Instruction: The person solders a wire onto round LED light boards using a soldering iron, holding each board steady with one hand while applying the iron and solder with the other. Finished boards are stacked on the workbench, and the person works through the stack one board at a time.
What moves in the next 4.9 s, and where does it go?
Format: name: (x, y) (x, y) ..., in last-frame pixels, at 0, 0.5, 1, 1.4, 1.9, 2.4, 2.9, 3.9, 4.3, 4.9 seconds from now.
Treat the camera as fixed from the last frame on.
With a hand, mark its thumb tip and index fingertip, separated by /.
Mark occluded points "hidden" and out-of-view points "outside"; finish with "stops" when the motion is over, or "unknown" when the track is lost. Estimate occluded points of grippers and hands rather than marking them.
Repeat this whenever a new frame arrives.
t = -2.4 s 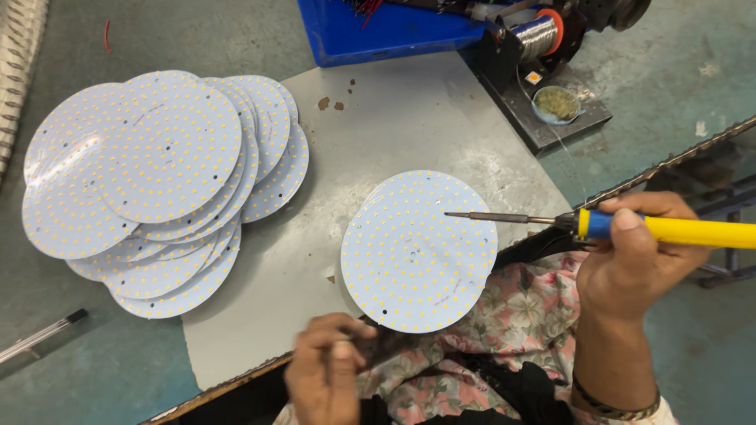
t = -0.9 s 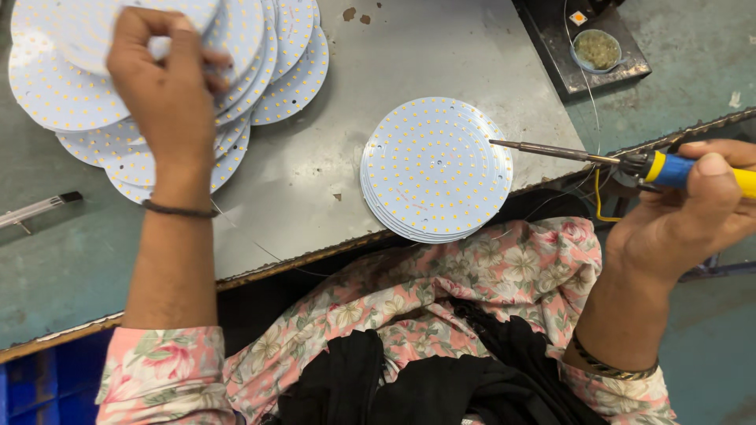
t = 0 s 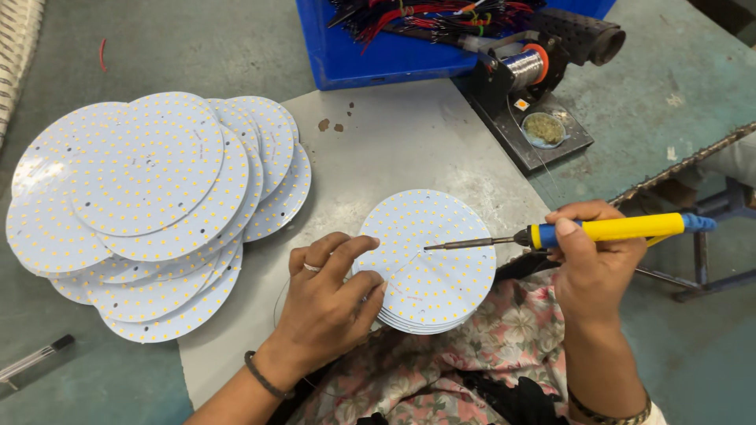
yellow and blue soldering iron: (567, 234) (551, 220) (549, 219) (549, 218) (573, 224) (565, 221) (563, 220) (567, 219) (572, 221) (625, 241)
round white LED board: (426, 254) (426, 254) (426, 254) (426, 254) (426, 254) (426, 254) (426, 254) (426, 254) (426, 254) (412, 246)
thin silver solder wire: (402, 268) (400, 263) (401, 258) (401, 257) (420, 260) (416, 254) (418, 250) (397, 228) (381, 225) (313, 351)
left hand: (379, 290)/(373, 286) (381, 282)/(375, 276) (386, 274)/(380, 268) (387, 269)/(376, 266) (402, 276)/(391, 272) (399, 269)/(390, 266) (404, 262)/(395, 260) (382, 239)/(375, 237) (379, 226)/(371, 225) (356, 221)/(344, 219)
right hand: (567, 222)/(563, 219) (545, 208)/(542, 209) (541, 208)/(536, 212) (544, 207)/(539, 211) (575, 213)/(569, 216) (568, 210)/(562, 216) (567, 211)/(562, 212) (571, 210)/(567, 214) (578, 213)/(572, 214) (658, 244)/(648, 242)

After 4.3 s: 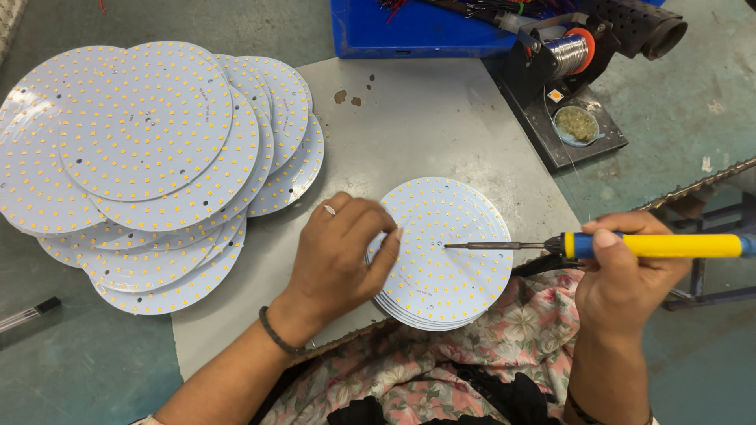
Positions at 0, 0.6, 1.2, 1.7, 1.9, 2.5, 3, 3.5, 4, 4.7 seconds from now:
yellow and blue soldering iron: (599, 246) (651, 272) (664, 285) (614, 279) (606, 268) (580, 239) (573, 233) (573, 233) (572, 236) (578, 243)
round white LED board: (439, 247) (423, 248) (107, 99) (151, 120) stops
thin silver solder wire: (396, 230) (311, 353) (311, 353) (311, 353) (373, 234) (416, 265) (420, 262) (422, 257) (421, 259) (415, 263)
left hand: (394, 232)/(386, 231) (367, 220)/(354, 215) outside (213, 175)/(219, 186) (382, 242)/(383, 232) (413, 275)/(409, 268) (413, 271)/(409, 264) (415, 264)/(413, 259) (417, 267)/(410, 261) (405, 271)/(400, 265)
right hand: (607, 239)/(600, 238) (689, 281)/(676, 277) (704, 293)/(689, 286) (640, 285)/(627, 280) (625, 265)/(615, 261) (583, 229)/(577, 228) (573, 221)/(565, 225) (569, 222)/(563, 227) (569, 224)/(565, 229) (575, 231)/(568, 235)

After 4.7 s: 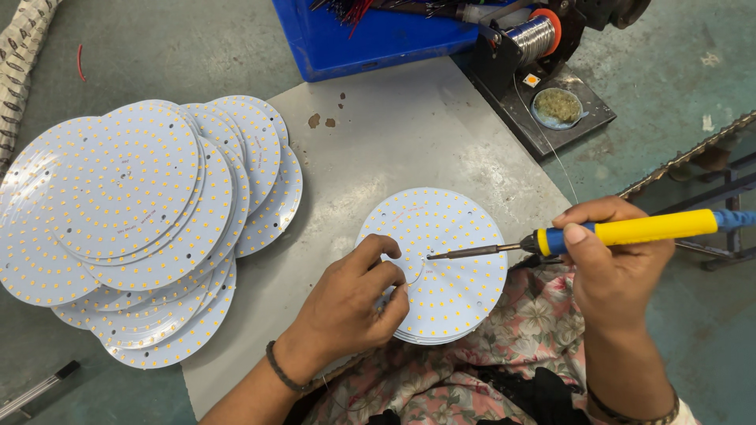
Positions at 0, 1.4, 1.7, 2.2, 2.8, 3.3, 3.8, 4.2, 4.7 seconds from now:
yellow and blue soldering iron: (579, 236) (564, 234) (569, 233) (571, 230) (569, 232) (594, 239) (689, 264) (746, 268) (750, 312)
round white LED board: (430, 261) (430, 261) (430, 261) (430, 261) (430, 261) (430, 261) (438, 258) (411, 235) (88, 169)
thin silver solder wire: (417, 275) (415, 273) (415, 271) (412, 272) (413, 271) (317, 366) stops
left hand: (401, 291)/(395, 286) (404, 289)/(395, 284) (400, 286)/(392, 283) (398, 284)/(390, 281) (399, 284)/(393, 280) (368, 243)/(345, 222) (388, 258)/(354, 222) (376, 252)/(353, 218) (105, 237)/(70, 212)
right hand: (573, 224)/(567, 227) (558, 224)/(553, 226) (564, 221)/(559, 225) (564, 218)/(558, 223) (560, 220)/(556, 226) (610, 232)/(598, 225) (735, 274)/(717, 263) outside outside

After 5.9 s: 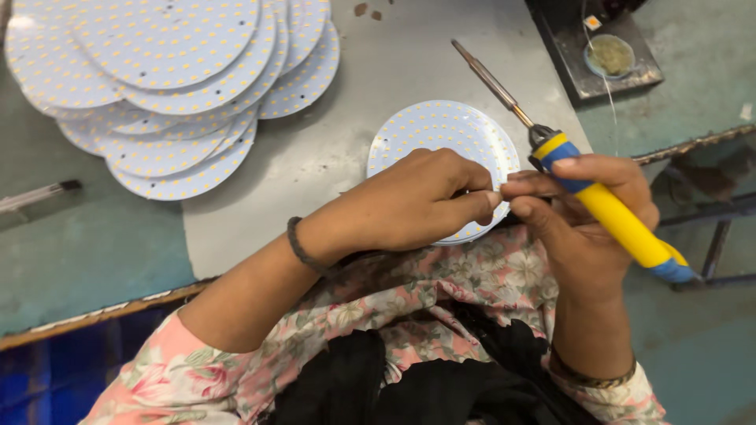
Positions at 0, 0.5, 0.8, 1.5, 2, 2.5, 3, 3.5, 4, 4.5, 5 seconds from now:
yellow and blue soldering iron: (569, 169) (558, 179) (559, 146) (590, 148) (577, 141) (571, 137) (570, 137) (586, 137) (572, 136) (587, 137) (574, 145)
thin silver solder wire: (501, 195) (441, 209) (417, 208) stops
left hand: (491, 204)/(463, 215) (385, 211)/(380, 209) (332, 202)/(324, 193) (367, 198)/(359, 191) (374, 193)/(363, 186) (375, 188)/(365, 180) (374, 184)/(367, 171) (366, 188)/(359, 176) (365, 194)/(358, 183) (365, 197)/(358, 185) (365, 190)/(359, 181)
right hand: (518, 199)/(564, 166) (512, 200)/(549, 175) (536, 168)/(557, 141) (604, 143)/(603, 143) (588, 132)/(584, 133) (580, 128)/(576, 131) (578, 128)/(576, 131) (595, 125)/(593, 131) (580, 126)/(576, 130) (599, 129)/(598, 130) (583, 134)/(577, 137)

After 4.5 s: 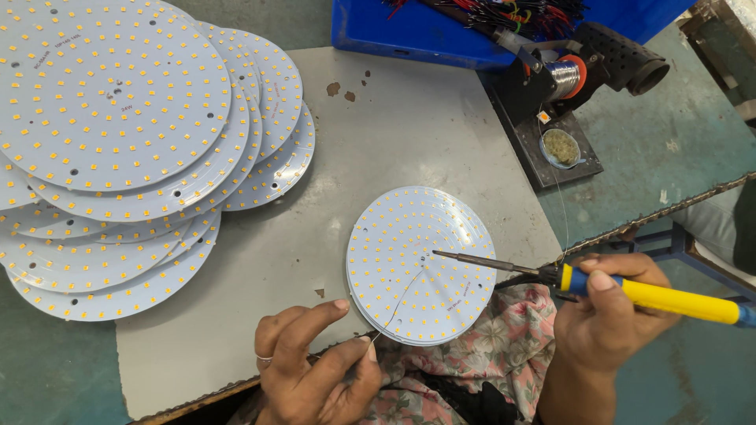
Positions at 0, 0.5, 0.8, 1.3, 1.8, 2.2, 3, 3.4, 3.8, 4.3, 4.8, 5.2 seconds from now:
yellow and blue soldering iron: (591, 283) (575, 285) (574, 285) (574, 285) (574, 285) (582, 290) (582, 279) (578, 280) (583, 284) (585, 285) (617, 291) (632, 311)
round white LED board: (422, 262) (422, 262) (422, 262) (422, 262) (422, 262) (422, 262) (422, 262) (422, 262) (422, 262) (422, 262) (416, 267) (389, 290)
thin silver solder wire: (399, 302) (398, 300) (398, 298) (402, 297) (405, 294) (398, 300) (415, 288) (416, 285) (409, 288) (407, 289) (397, 356) (414, 399)
left hand: (369, 352)/(362, 342) (368, 343)/(363, 337) (370, 339)/(365, 335) (376, 337)/(371, 329) (382, 334)/(377, 322) (369, 339)/(362, 333) (390, 322)/(389, 312) (391, 319)/(390, 308) (383, 322)/(378, 315) (382, 324)/(376, 317) (370, 373)/(365, 365) (361, 404)/(357, 404)
right hand: (605, 280)/(599, 276) (585, 278)/(576, 276) (584, 280)/(572, 276) (583, 281)/(572, 276) (583, 278)/(572, 276) (593, 285)/(585, 280) (591, 273)/(585, 272) (587, 274)/(580, 272) (591, 277)/(585, 275) (595, 279)/(589, 277) (641, 293)/(632, 288) (658, 318)/(650, 308)

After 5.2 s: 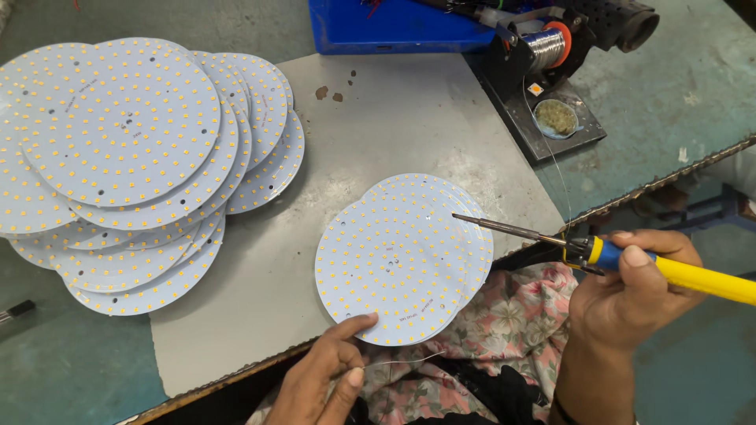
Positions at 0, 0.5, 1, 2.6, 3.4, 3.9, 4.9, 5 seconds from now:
yellow and blue soldering iron: (614, 257) (643, 277) (685, 303) (579, 236) (563, 236) (561, 237) (508, 232) (442, 240)
round white LED board: (389, 268) (394, 268) (413, 275) (76, 109) (66, 84) stops
thin silver solder wire: (404, 360) (391, 338) (381, 244) (100, 298) (392, 276) (387, 272) (390, 264) (390, 265)
left hand: (352, 365)/(352, 367) (352, 357)/(362, 352) (383, 286)/(338, 226) (31, 108)/(14, 116) (373, 314)/(363, 308) (370, 312)/(358, 310) (372, 306)/(364, 299) (372, 306)/(364, 297)
right hand: (639, 261)/(633, 253) (684, 281)/(685, 274) (738, 313)/(722, 301) (602, 274)/(606, 219) (588, 235)/(572, 232) (576, 230)/(566, 230) (356, 166)/(329, 161) (292, 164)/(225, 212)

